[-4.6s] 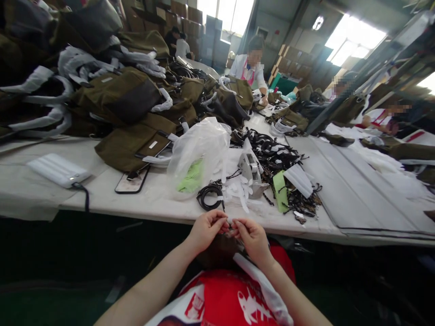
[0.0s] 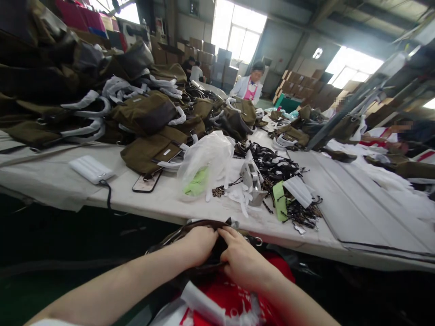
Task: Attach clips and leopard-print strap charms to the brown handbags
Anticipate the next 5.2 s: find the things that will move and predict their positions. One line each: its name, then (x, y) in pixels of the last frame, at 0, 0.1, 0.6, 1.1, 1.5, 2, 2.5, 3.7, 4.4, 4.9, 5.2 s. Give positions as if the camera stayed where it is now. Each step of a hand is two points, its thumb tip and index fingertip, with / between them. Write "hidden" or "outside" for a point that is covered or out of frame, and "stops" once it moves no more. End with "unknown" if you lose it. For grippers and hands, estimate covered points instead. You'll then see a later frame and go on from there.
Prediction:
brown handbag with white-wrapped handles: (207, 252) (211, 252) (207, 244) (217, 246) (219, 240) (219, 231) (222, 240) (218, 234) stops
leopard-print strap charm: hidden hidden hidden hidden hidden hidden (291, 210) (262, 247) (260, 241) (261, 257) (256, 267)
right hand: (222, 269)/(220, 268) (223, 268)/(220, 266) (226, 257)/(224, 254) (244, 226)/(240, 227) (269, 190)/(266, 191) (268, 173)/(268, 175) (311, 199)/(301, 198) (286, 225)/(277, 228) (264, 243)/(260, 238) (270, 256)/(266, 264) (260, 245)/(255, 253)

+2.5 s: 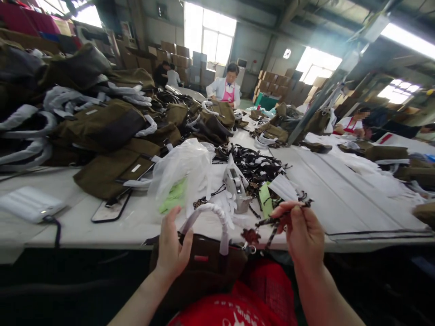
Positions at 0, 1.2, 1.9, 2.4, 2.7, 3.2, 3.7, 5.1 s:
brown handbag with white-wrapped handles: (198, 272) (188, 272) (188, 272) (188, 272) (188, 272) (191, 278) (187, 274) (192, 272)
leopard-print strap charm: (272, 223) (247, 267) (242, 265) (243, 287) (239, 300) (237, 292) (230, 287) hidden
left hand: (193, 230)/(188, 211) (236, 267)/(232, 259) (240, 263)/(241, 247) (242, 282)/(240, 287) (239, 270)/(232, 278) (225, 253)/(223, 244) (230, 235)/(224, 244) (166, 245)/(156, 235)
right hand: (291, 208)/(281, 206) (271, 235)/(263, 238) (247, 266)/(242, 260) (251, 288)/(249, 296) (242, 270)/(238, 279) (234, 259)/(236, 269) (224, 256)/(223, 263) (224, 254)/(222, 237)

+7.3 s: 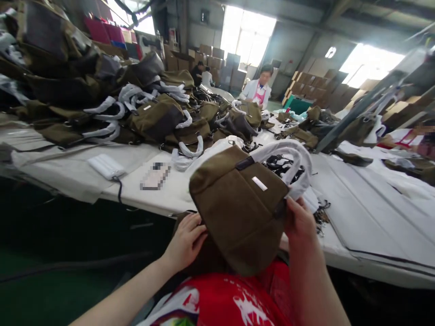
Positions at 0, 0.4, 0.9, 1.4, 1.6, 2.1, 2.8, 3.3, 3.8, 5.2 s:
brown handbag with white-wrapped handles: (239, 210) (248, 234) (214, 252) (208, 259) (217, 256) (216, 265) (213, 261) (212, 260) (212, 262) (203, 248)
left hand: (200, 229)/(206, 225) (169, 206)/(174, 204) (187, 219)/(189, 219) unknown
right hand: (283, 198)/(283, 191) (292, 225)/(289, 217) (246, 235)/(242, 230) (244, 238)/(239, 263) (196, 297)/(191, 294) (203, 256)/(202, 261) (219, 243)/(221, 245) (215, 245)/(211, 241) (211, 254)/(210, 254) (198, 186)/(201, 183)

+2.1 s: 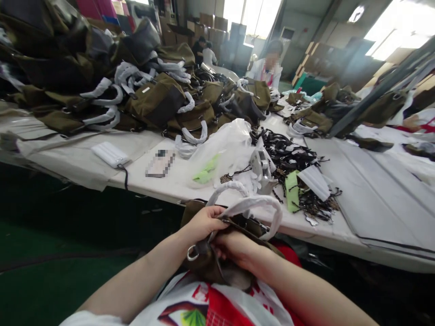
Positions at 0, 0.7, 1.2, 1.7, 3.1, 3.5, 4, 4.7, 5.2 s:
brown handbag with white-wrapped handles: (224, 249) (219, 245) (218, 243) (218, 245) (204, 231) (206, 231) (208, 234) (220, 245) (223, 244)
small green tag: hidden hidden hidden hidden hidden (205, 174) (201, 198) hidden hidden
left hand: (231, 226)/(230, 218) (221, 219)/(226, 208) (219, 217)/(222, 208) (213, 216)/(219, 215) (215, 210)/(215, 207) (213, 209)/(213, 207) (215, 212)/(214, 209) (223, 219)/(223, 214) (227, 219)/(226, 212)
right hand: (211, 242)/(210, 246) (227, 230)/(228, 231) (222, 231)/(219, 227) (219, 239)/(218, 240) (204, 173)/(207, 170) (208, 180)/(208, 177) (206, 198)/(204, 200) (219, 228)/(216, 231) (222, 228)/(220, 229)

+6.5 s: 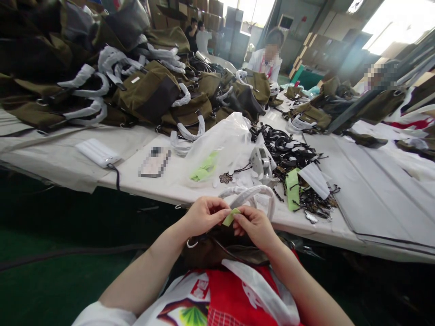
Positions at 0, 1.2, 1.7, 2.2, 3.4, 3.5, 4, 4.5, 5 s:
brown handbag with white-wrapped handles: (224, 249) (224, 249) (214, 245) (218, 247) (227, 252) (228, 252) (230, 249) (230, 242) (242, 241)
left hand: (234, 213)/(230, 216) (203, 190)/(204, 188) (208, 212)/(210, 209) (209, 227)/(215, 222) (216, 237)/(220, 229) (216, 240)/(221, 232) (212, 238)/(217, 231) (226, 244)/(235, 245) (239, 201)/(241, 200)
right hand: (233, 214)/(232, 221) (235, 222)/(231, 227) (222, 230)/(221, 235) unknown

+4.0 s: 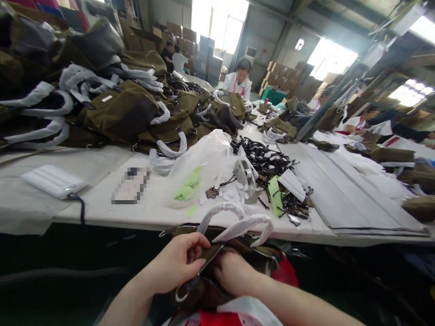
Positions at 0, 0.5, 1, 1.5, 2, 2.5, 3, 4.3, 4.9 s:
brown handbag with white-wrapped handles: (224, 272) (224, 263) (236, 260) (236, 260) (236, 260) (235, 257) (230, 260) (224, 261) (224, 259)
left hand: (205, 262)/(210, 253) (221, 267)/(230, 266) (230, 218)/(231, 216) (259, 288)/(266, 286) unknown
right hand: (212, 266)/(202, 264) (221, 263)/(215, 266) (273, 203)/(268, 200) (265, 204)/(264, 207) (288, 201)/(288, 204) (299, 216)/(293, 216) (278, 242)/(273, 243) (268, 214)/(267, 218) (280, 275)/(273, 275)

